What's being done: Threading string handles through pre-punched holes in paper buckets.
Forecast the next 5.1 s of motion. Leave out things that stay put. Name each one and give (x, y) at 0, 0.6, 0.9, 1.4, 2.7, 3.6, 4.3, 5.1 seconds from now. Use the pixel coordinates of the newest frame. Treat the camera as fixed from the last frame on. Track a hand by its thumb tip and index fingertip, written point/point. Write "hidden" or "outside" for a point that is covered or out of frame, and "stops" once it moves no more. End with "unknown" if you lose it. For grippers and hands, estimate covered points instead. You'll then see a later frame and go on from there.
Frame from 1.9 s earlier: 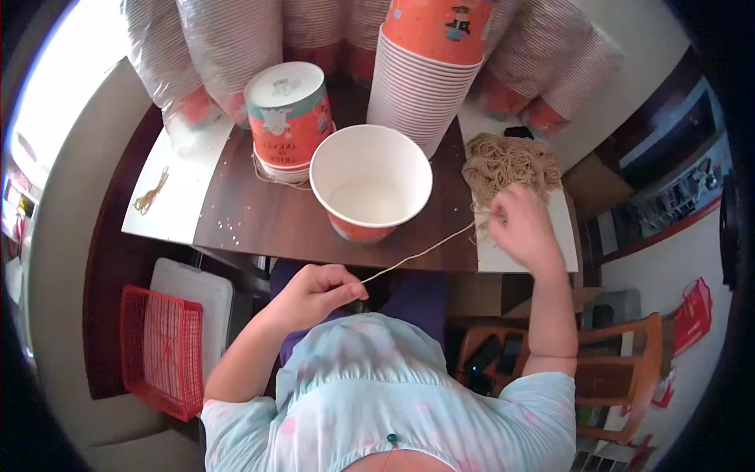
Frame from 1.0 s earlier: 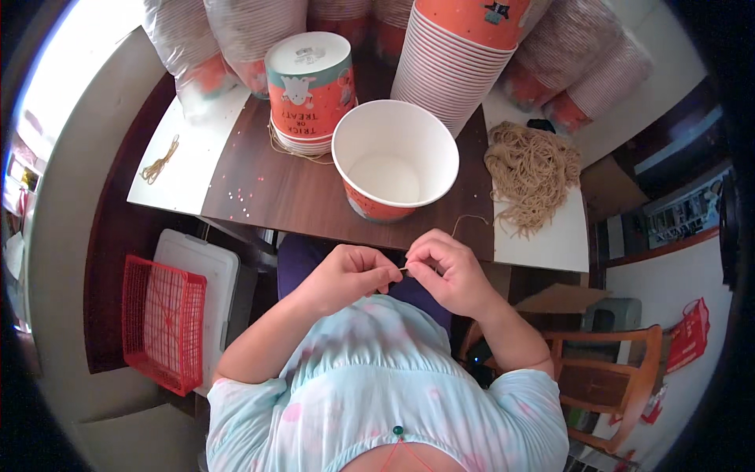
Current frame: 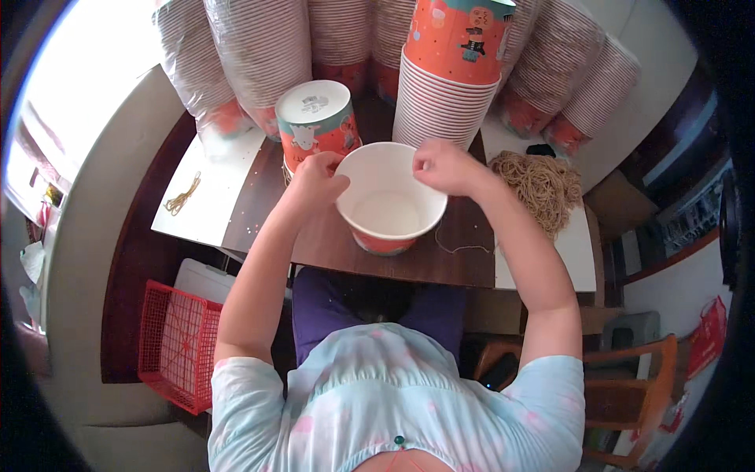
orange paper bucket with white inside: (389, 198) (390, 221) (394, 222) (388, 238) (412, 243) (423, 225) (417, 217) (359, 201)
piece of tan twine: (439, 236) (462, 245) (465, 249) (464, 253) hidden hidden (367, 239) (392, 259)
left hand: (342, 177)/(342, 160) (338, 189)/(358, 174) (339, 195)/(353, 179) (356, 195)/(373, 177) (349, 199)/(363, 206) (362, 221)/(368, 214) (349, 238)/(354, 241) (376, 267)/(383, 268)
right hand: (419, 173)/(419, 170) (437, 188)/(440, 186) (442, 196)/(444, 197) (432, 210)/(437, 207) (391, 211)/(393, 212) (379, 216)/(377, 217) (409, 279)/(415, 273) (408, 274)/(412, 269)

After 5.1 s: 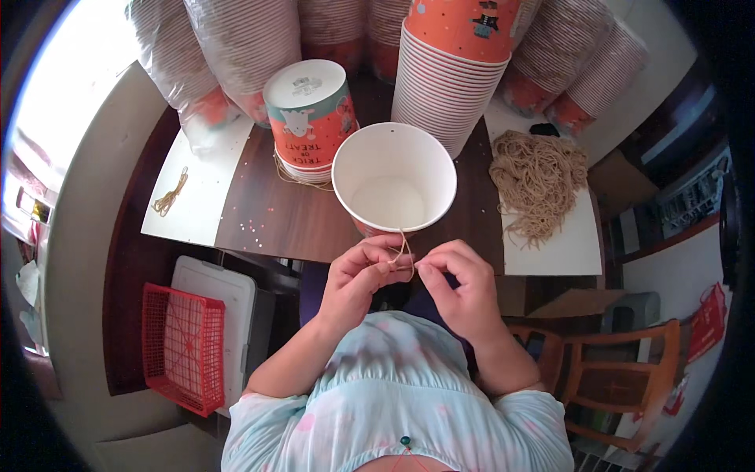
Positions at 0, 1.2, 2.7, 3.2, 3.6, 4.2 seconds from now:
piece of tan twine: (403, 254) (386, 269) (383, 274) (378, 272) (378, 268) (369, 253)
left hand: (385, 263)/(393, 264) (374, 256)/(375, 254) (377, 256)/(379, 261) (373, 259)/(373, 260) (372, 259)/(372, 263) (369, 263)/(366, 262)
right hand: (422, 270)/(425, 265) (394, 249)/(395, 242) (396, 245)/(383, 243) (391, 260)/(399, 243) (391, 262)/(396, 253) (375, 258)/(365, 253)

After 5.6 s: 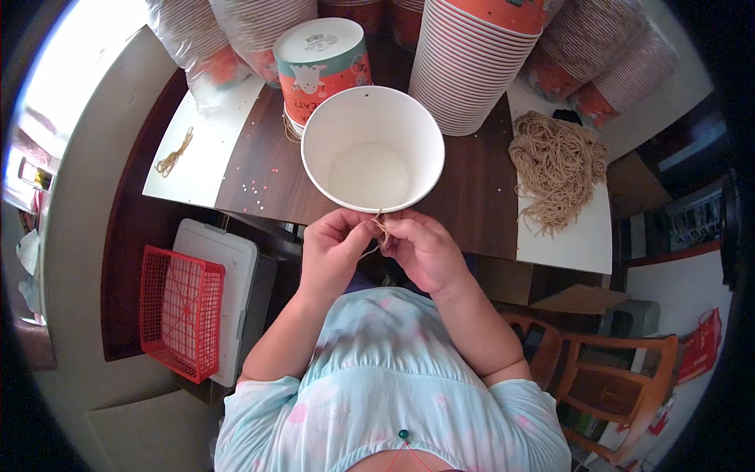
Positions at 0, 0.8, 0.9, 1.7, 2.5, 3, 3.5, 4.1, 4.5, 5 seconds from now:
piece of tan twine: (381, 236) (383, 223) (383, 223) (376, 231) (372, 230) (374, 228) (372, 224) (368, 223) (372, 225) (370, 229)
left hand: (370, 224)/(378, 222) (374, 233)/(372, 223) (374, 231)/(372, 223) (362, 224)/(363, 218) (364, 222)/(363, 215) (362, 217)/(364, 210) (361, 218)/(362, 211) (356, 218)/(358, 213) (358, 222)/(361, 216) (357, 250)/(363, 249)
right hand: (393, 217)/(383, 219) (403, 208)/(393, 213) (402, 207)/(392, 212) (393, 210)/(379, 207) (388, 222)/(387, 211) (395, 230)/(396, 225) (387, 233)/(389, 222) (373, 236)/(382, 221) (387, 224)/(397, 228) (377, 240)/(375, 222)

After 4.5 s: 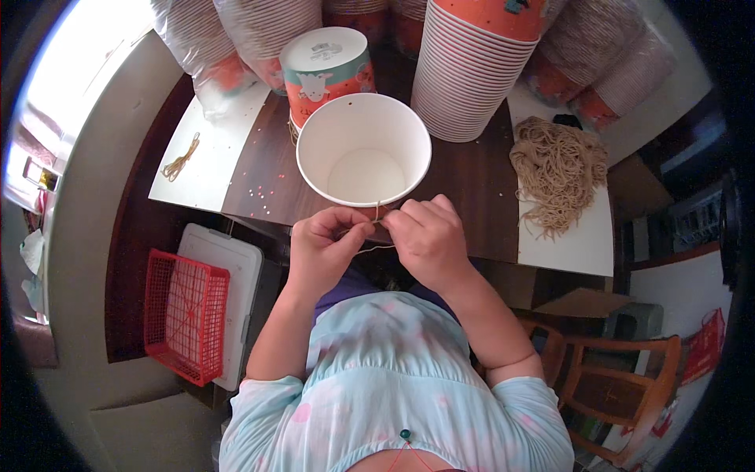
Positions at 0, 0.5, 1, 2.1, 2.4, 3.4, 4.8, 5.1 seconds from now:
orange paper bucket with white inside: (363, 155) (363, 155) (370, 162) (444, 173) stops
piece of tan twine: (376, 229) (374, 232) (383, 249) (475, 212) (475, 243) (466, 236) (426, 152) (493, 230)
left hand: (363, 225)/(365, 220) (362, 253)/(367, 251) (351, 296)/(360, 291) (389, 186)/(402, 207) (404, 191)/(404, 212) (403, 168)/(399, 156) (397, 148)/(397, 152) (393, 152)/(391, 151)
right hand: (390, 228)/(400, 232) (381, 243)/(379, 225) (410, 210)/(408, 204) (440, 163)/(443, 163) (420, 184)/(417, 122) (425, 162)/(426, 158) (414, 151)/(416, 144) (411, 150)/(414, 148)

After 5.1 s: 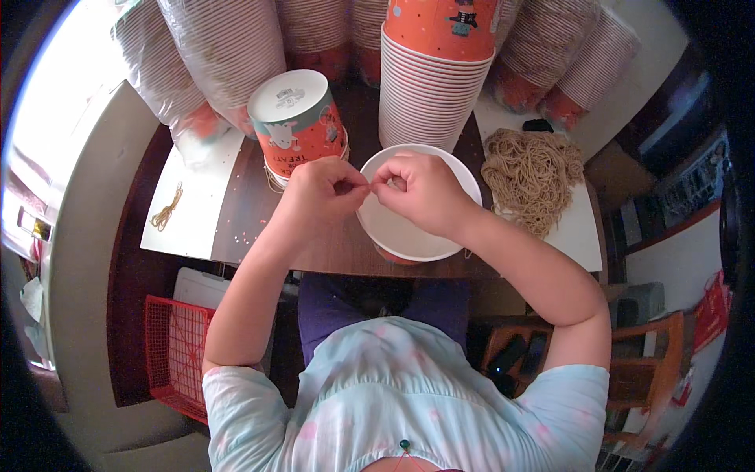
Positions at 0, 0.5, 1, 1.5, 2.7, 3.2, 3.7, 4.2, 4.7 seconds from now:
orange paper bucket with white inside: (416, 209) (416, 209) (419, 208) (417, 181) (403, 219) (390, 228) (322, 222) (327, 218) (326, 216)
piece of tan twine: (467, 253) (473, 251) (473, 251) (470, 180) (355, 257) (364, 286) (342, 277) (348, 275) (339, 245)
left hand: (363, 192)/(361, 190) (345, 179)/(350, 168) (355, 189)/(364, 178) (365, 221)/(366, 220) (360, 269)/(364, 263) (352, 295)/(348, 290) (348, 285)/(342, 281) (349, 286)/(347, 278) (350, 289)/(349, 282)
right hand: (380, 187)/(382, 184) (377, 179)/(383, 183) (374, 178)/(379, 182) (385, 230)/(380, 205) (380, 272)/(376, 260) (381, 302)/(382, 293) (367, 275)/(352, 270) (365, 268)/(349, 266) (361, 267)/(351, 265)

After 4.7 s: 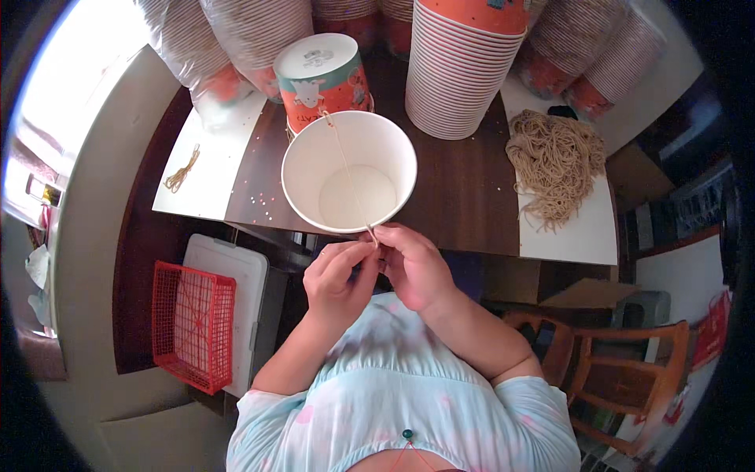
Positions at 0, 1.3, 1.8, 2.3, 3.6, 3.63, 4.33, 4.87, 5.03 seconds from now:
orange paper bucket with white inside: (349, 173) (339, 177) (349, 186) (294, 47) (323, 85) stops
piece of tan twine: (360, 206) (327, 200) (364, 201) (303, 119) hidden hidden hidden hidden hidden
orange paper bucket with white inside: (474, 14) (474, 14) (474, 14) (474, 14) hidden hidden (407, 164) stops
piece of tan twine: hidden hidden hidden hidden hidden hidden (528, 208) (507, 209) (498, 192)
left hand: (369, 252)/(368, 245) (329, 269)/(325, 270) (245, 222)/(264, 200) (248, 88)/(231, 43) (482, 32)/outside (473, 28)/outside (398, 227)/(403, 210) (465, 236)/(470, 213) (482, 230)/(479, 192)
right hand: (381, 230)/(371, 229) (359, 245)/(361, 231) (395, 147)/(390, 128) (333, 71)/(347, 16) unknown

